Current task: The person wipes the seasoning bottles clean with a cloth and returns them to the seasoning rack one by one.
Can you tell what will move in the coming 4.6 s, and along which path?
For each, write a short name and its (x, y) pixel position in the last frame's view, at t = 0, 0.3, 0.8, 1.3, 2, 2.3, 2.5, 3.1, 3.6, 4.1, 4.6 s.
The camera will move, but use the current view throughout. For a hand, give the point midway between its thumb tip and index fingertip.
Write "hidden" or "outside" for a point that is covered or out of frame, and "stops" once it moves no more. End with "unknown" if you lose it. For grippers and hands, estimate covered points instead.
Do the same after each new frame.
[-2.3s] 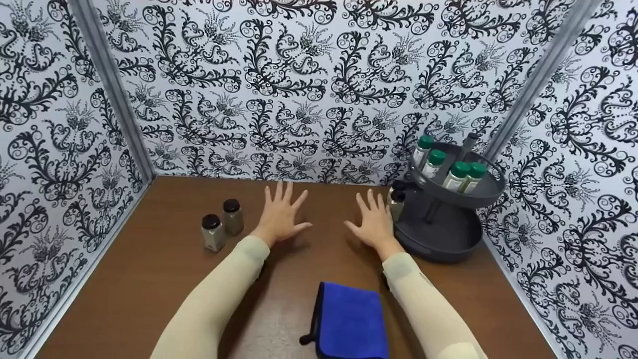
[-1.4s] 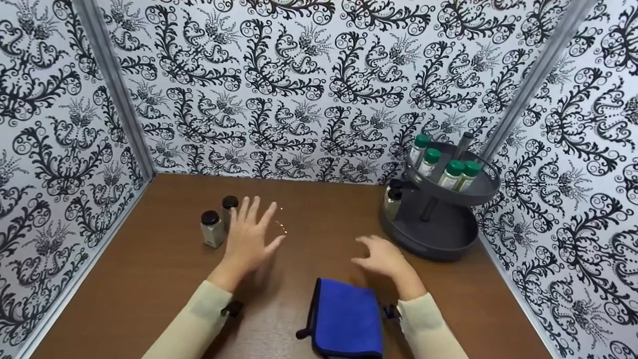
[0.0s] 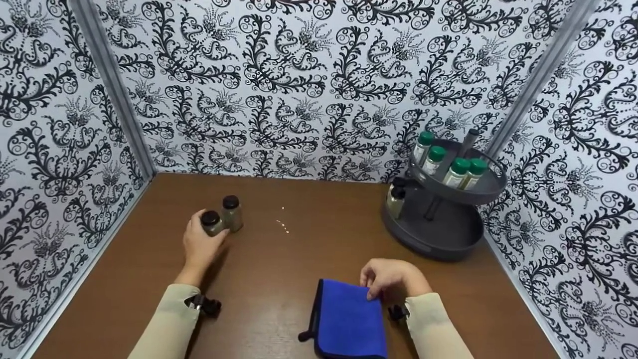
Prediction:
glass spice jar with black lid: (212, 225) (212, 226) (212, 225) (211, 225) (230, 219) (249, 216) (266, 212) (304, 214) (310, 223) stops
blue cloth with black trim: (349, 319) (349, 319) (345, 303) (342, 290) (339, 254) (348, 236) (350, 228) (356, 224) (348, 223) (348, 219) (343, 221)
left hand: (217, 222) (215, 225) (215, 226) (216, 225) (237, 219) (257, 215) (275, 213) (311, 217) (313, 226) stops
right hand: (369, 298) (368, 296) (359, 277) (357, 264) (365, 243) (371, 232) (371, 221) (376, 214) (367, 216) (364, 214) (352, 218)

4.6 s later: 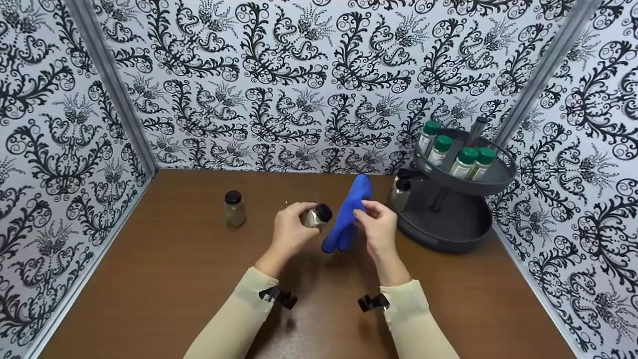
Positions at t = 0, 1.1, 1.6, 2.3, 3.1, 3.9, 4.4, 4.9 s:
blue cloth with black trim: (347, 214) (332, 226) (333, 230) (334, 235) (333, 232) (331, 238) (323, 240) (330, 241)
right hand: (356, 211) (337, 222) stops

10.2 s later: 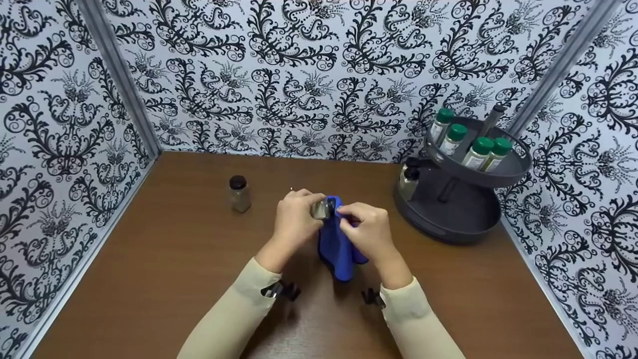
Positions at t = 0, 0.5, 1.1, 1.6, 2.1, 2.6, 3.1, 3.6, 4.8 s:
glass spice jar with black lid: (320, 209) (323, 213) (332, 208) (335, 209) (331, 207) (319, 195) (333, 205) (337, 208) (323, 196)
blue cloth with black trim: (337, 238) (341, 235) (345, 224) (349, 225) (342, 217) (329, 234) (345, 224) (351, 217) (330, 236)
left hand: (324, 212) (327, 215) (337, 210) (341, 211) (336, 205) (323, 195) (338, 204) (343, 209) (325, 195)
right hand: (342, 216) (349, 209) (357, 200) (355, 202) (349, 207) (339, 215) (352, 208) (358, 204) (340, 216)

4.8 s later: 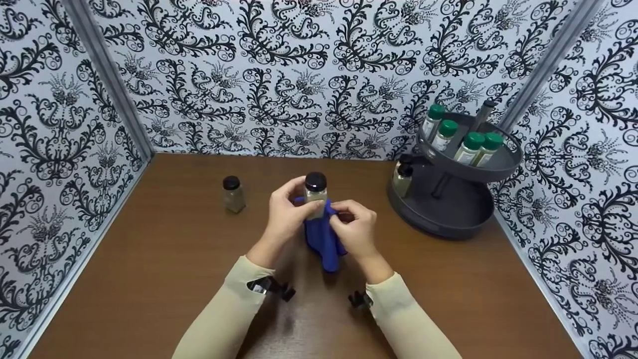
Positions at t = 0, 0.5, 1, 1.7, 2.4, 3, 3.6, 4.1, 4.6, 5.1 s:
glass spice jar with black lid: (316, 194) (324, 202) (326, 206) (321, 201) (309, 191) (319, 199) (327, 204) (321, 201) (311, 192) (314, 193)
blue cloth with black trim: (324, 234) (334, 223) (339, 217) (333, 218) (317, 235) (330, 229) (340, 219) (333, 222) (321, 234) (327, 233)
left hand: (318, 193) (329, 202) (332, 206) (327, 201) (313, 190) (325, 197) (334, 205) (328, 200) (315, 191) (318, 193)
right hand: (334, 214) (343, 207) (346, 205) (342, 208) (329, 217) (338, 210) (345, 205) (339, 208) (330, 216) (334, 214)

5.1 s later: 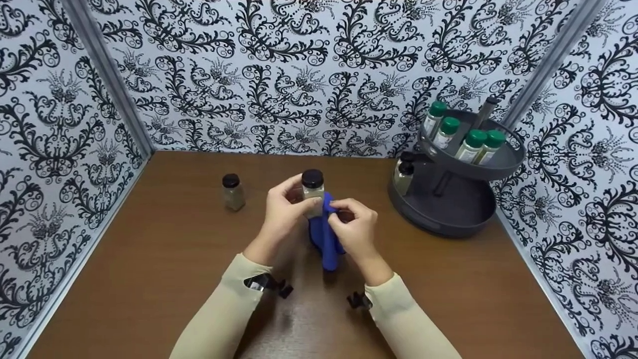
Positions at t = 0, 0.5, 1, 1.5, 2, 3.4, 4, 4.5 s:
glass spice jar with black lid: (313, 191) (325, 203) (324, 202) (312, 193) (310, 191) (317, 214) stops
blue cloth with black trim: (326, 231) (338, 219) (336, 218) (322, 230) (320, 235) (347, 213) (361, 209) (359, 210)
left hand: (317, 191) (332, 202) (330, 201) (317, 191) (315, 189) (322, 213) (317, 218) (314, 214)
right hand: (333, 212) (345, 204) (343, 204) (331, 213) (330, 216) (365, 195) (379, 191) (377, 193)

